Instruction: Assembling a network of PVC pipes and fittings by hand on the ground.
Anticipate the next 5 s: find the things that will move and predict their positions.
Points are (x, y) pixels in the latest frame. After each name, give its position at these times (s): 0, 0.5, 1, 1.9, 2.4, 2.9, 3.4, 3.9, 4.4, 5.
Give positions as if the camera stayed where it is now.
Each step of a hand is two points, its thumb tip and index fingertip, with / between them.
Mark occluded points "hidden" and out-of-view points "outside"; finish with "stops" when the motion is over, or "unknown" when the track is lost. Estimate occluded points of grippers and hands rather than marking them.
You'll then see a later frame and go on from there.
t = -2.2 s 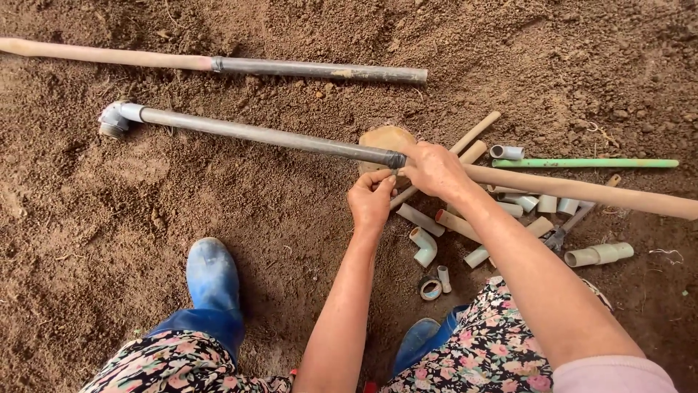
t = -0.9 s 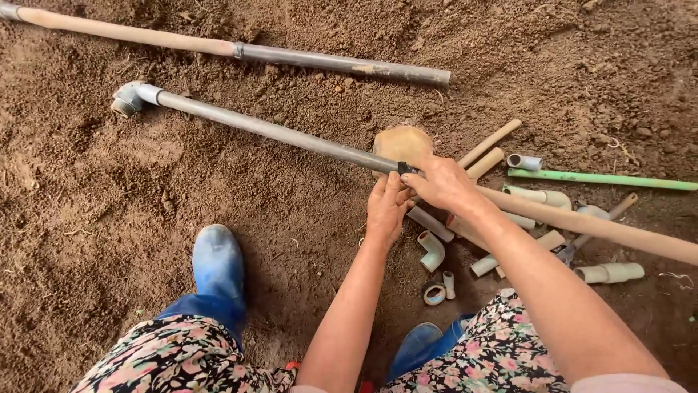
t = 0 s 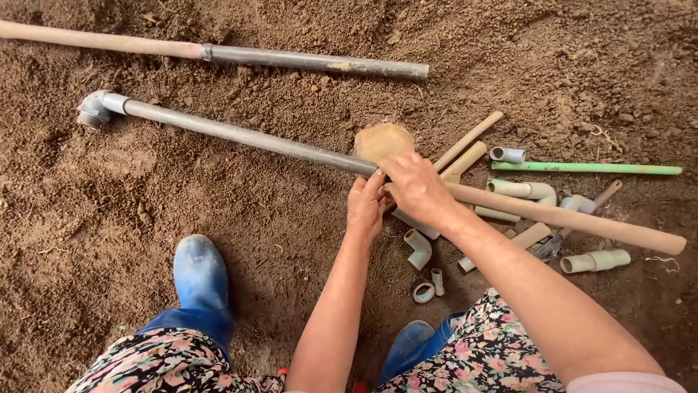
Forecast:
pinkish hose with grey pipes on both ends: (96, 40) (96, 40) (96, 40) (86, 59) (79, 103) (317, 166) (610, 283) outside outside outside
left hand: (381, 171)/(376, 174) (378, 160)/(379, 173) (371, 163)/(354, 170) (302, 175)/(301, 174) (249, 177)/(260, 169) (303, 175)/(307, 188) (600, 291)/(606, 271) (372, 216)/(390, 234) (403, 225)/(414, 213) (501, 276)/(504, 257)
right hand: (394, 180)/(377, 161) (388, 169)/(378, 154) (363, 177)/(362, 152) (427, 111)/(414, 98) (494, 92)/(498, 89) unknown

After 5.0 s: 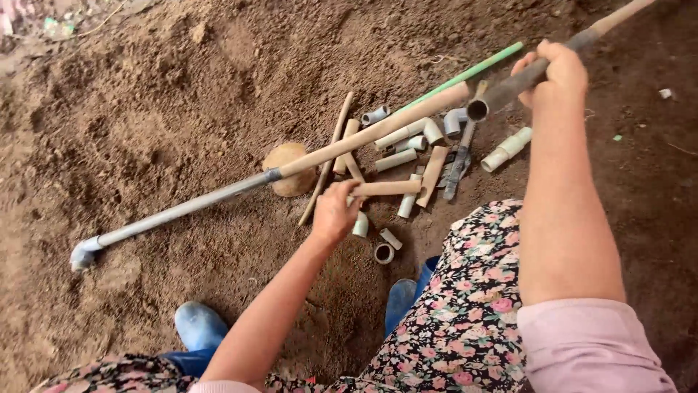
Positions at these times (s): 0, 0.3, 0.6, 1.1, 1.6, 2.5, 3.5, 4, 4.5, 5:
grey pipe with elbow fitting and tan hose: (273, 175) (273, 175) (273, 175) (274, 193) (285, 196) (304, 205) (300, 206) (295, 212) stops
pinkish hose with grey pipes on both ends: (627, 13) (506, 69) (528, 78) (558, 130) stops
left hand: (362, 196)/(356, 182) (325, 183)/(315, 161) (276, 205)/(281, 208) (246, 191)/(267, 198) (263, 202)/(277, 206) (296, 213)/(298, 212) (293, 220)/(298, 224) (288, 230)/(286, 225) (286, 222)/(288, 228) (285, 219)/(286, 227)
right hand: (549, 47)/(548, 45) (527, 34)/(522, 41) (555, 52)/(553, 54) (465, 97)/(479, 74) (337, 181)/(338, 180) (306, 221)/(288, 204) (303, 222)/(289, 208) (289, 227)/(300, 218) (290, 229)/(293, 220) (309, 227)/(281, 216)

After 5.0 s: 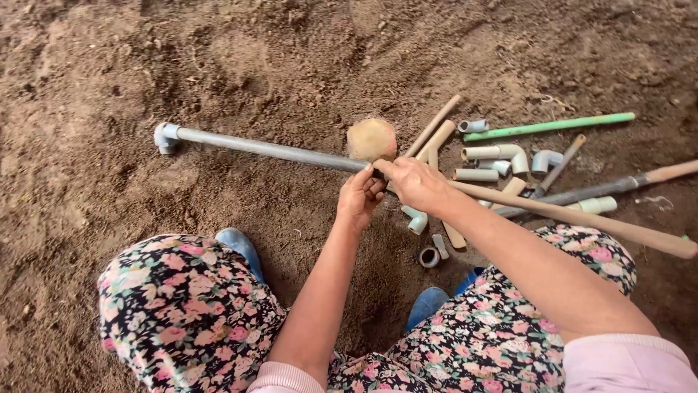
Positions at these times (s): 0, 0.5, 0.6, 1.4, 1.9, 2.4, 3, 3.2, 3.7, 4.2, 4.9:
grey pipe with elbow fitting and tan hose: (377, 169) (365, 165) (369, 159) (531, 65) (518, 61) (475, 79) (367, 122) (357, 119) (345, 134) stops
knife with wooden handle: (558, 169) (558, 169) (558, 169) (558, 169) (558, 169) (558, 169) (558, 169) (558, 169) (558, 169) (558, 169) (530, 155)
left hand: (370, 165)/(364, 174) (366, 161)/(359, 170) (366, 157)/(362, 168) (400, 202)/(394, 195) (427, 205)/(422, 200) (391, 198)/(396, 184) (337, 127)/(343, 126) (333, 124)/(339, 123) (334, 132)/(340, 134) (334, 134)/(333, 144) (337, 128)/(336, 142)
right hand: (394, 179)/(373, 159) (383, 172)/(364, 155) (386, 161)/(366, 148) (524, 77)/(523, 64) (498, 79)/(503, 62) (473, 91)/(465, 79) (356, 118)/(350, 122) (356, 117)/(349, 118) (598, 78)/(607, 61) (504, 205)/(505, 208) (491, 210)/(511, 208)

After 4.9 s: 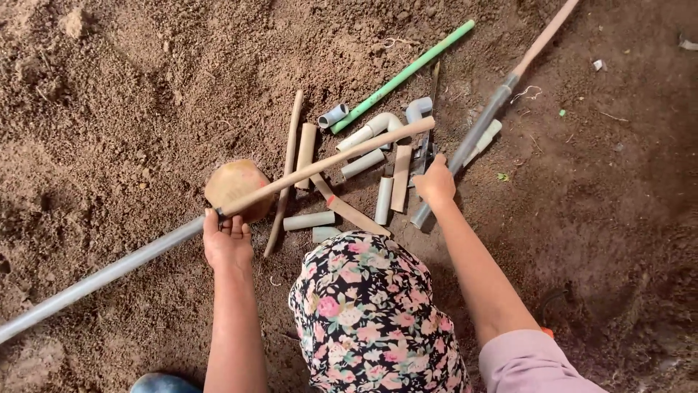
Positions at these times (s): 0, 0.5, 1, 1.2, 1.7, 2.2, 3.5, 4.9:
grey pipe with elbow fitting and tan hose: (218, 215) (213, 213) (205, 215) (218, 207) (226, 213) (224, 210) (230, 231) (230, 231)
knife with wooden handle: (430, 115) (487, 147) (486, 161) (529, 165) stops
dark grey rubber strip: hidden (420, 151) (420, 151) (420, 151) (423, 151) (429, 159) (336, 192) (323, 262)
left hand: (205, 207)/(217, 219) (200, 209)/(210, 217) (193, 206)/(203, 216) (207, 201)/(214, 210) (216, 206)/(224, 213) (215, 204)/(221, 207) (322, 221)/(327, 222) (334, 236)/(326, 210)
right hand: (421, 176)/(438, 161) (440, 192)/(445, 188) (445, 194)/(457, 188) (443, 183)/(449, 177) (425, 154)/(431, 146) (428, 165)/(432, 160) (345, 183)/(344, 181) (343, 233)/(344, 231)

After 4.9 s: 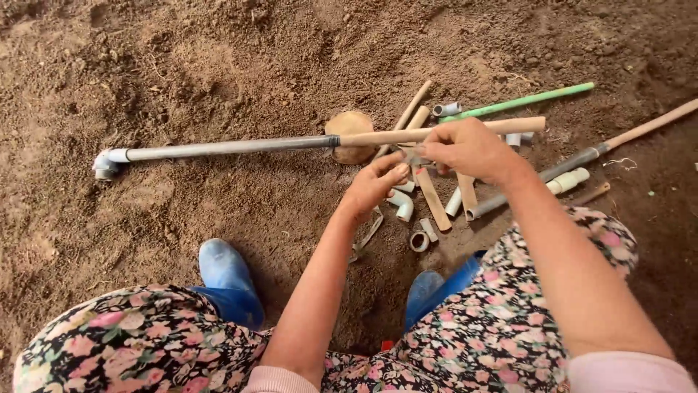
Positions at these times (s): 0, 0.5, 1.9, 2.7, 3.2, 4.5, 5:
dark grey rubber strip: (406, 164) (384, 148) (397, 138) (411, 136) (413, 134) (419, 147) (409, 154)
left hand: (408, 170)/(405, 157) (377, 143)/(377, 139) (394, 146)/(395, 145) (400, 156)/(388, 125) (415, 157)/(405, 146) (413, 166)/(416, 161) (396, 181)/(397, 182)
right hand: (428, 152)/(426, 156) (404, 123)/(402, 123) (411, 102)/(411, 109) (441, 80)/(437, 96) (453, 74)/(445, 86) (466, 75)/(459, 85) (486, 69)/(480, 77)

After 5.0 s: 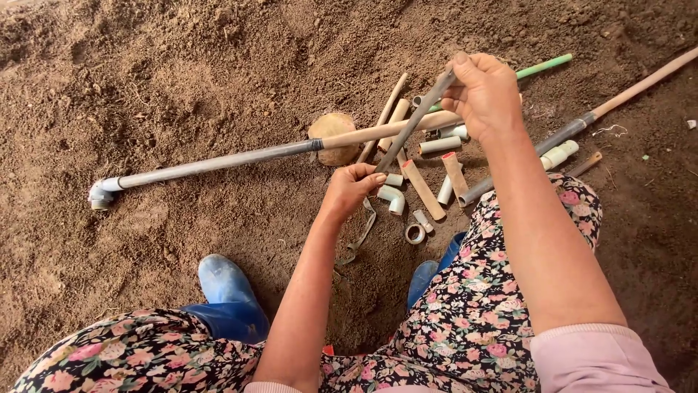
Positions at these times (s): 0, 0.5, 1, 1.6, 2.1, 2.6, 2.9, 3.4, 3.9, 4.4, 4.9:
grey pipe with elbow fitting and tan hose: (315, 144) (315, 144) (315, 144) (315, 144) (315, 144) (315, 144) (315, 144) (307, 137) (299, 141) stops
dark grey rubber strip: (393, 151) (391, 152) (387, 155) (379, 159) (381, 162) (356, 181) (340, 191) (329, 193) (304, 166) (299, 158) (293, 152)
left hand: (384, 178)/(385, 179) (367, 185)/(368, 187) (357, 192)/(357, 193) (347, 196)/(347, 193) (342, 202)/(343, 201) (351, 158)/(344, 145) (341, 149)/(336, 139) (296, 169)/(301, 171) (298, 166)/(302, 166) (298, 163)/(298, 163) (289, 151)/(290, 152)
right hand: (457, 57)/(453, 66) (480, 39)/(474, 47) (491, 42)/(484, 50) (490, 39)/(486, 50) (499, 41)/(493, 49) (353, 141)/(361, 140) (326, 138)/(334, 136) (306, 149)/(296, 130) (293, 156)/(288, 144) (298, 153)/(294, 143) (300, 151)/(290, 140)

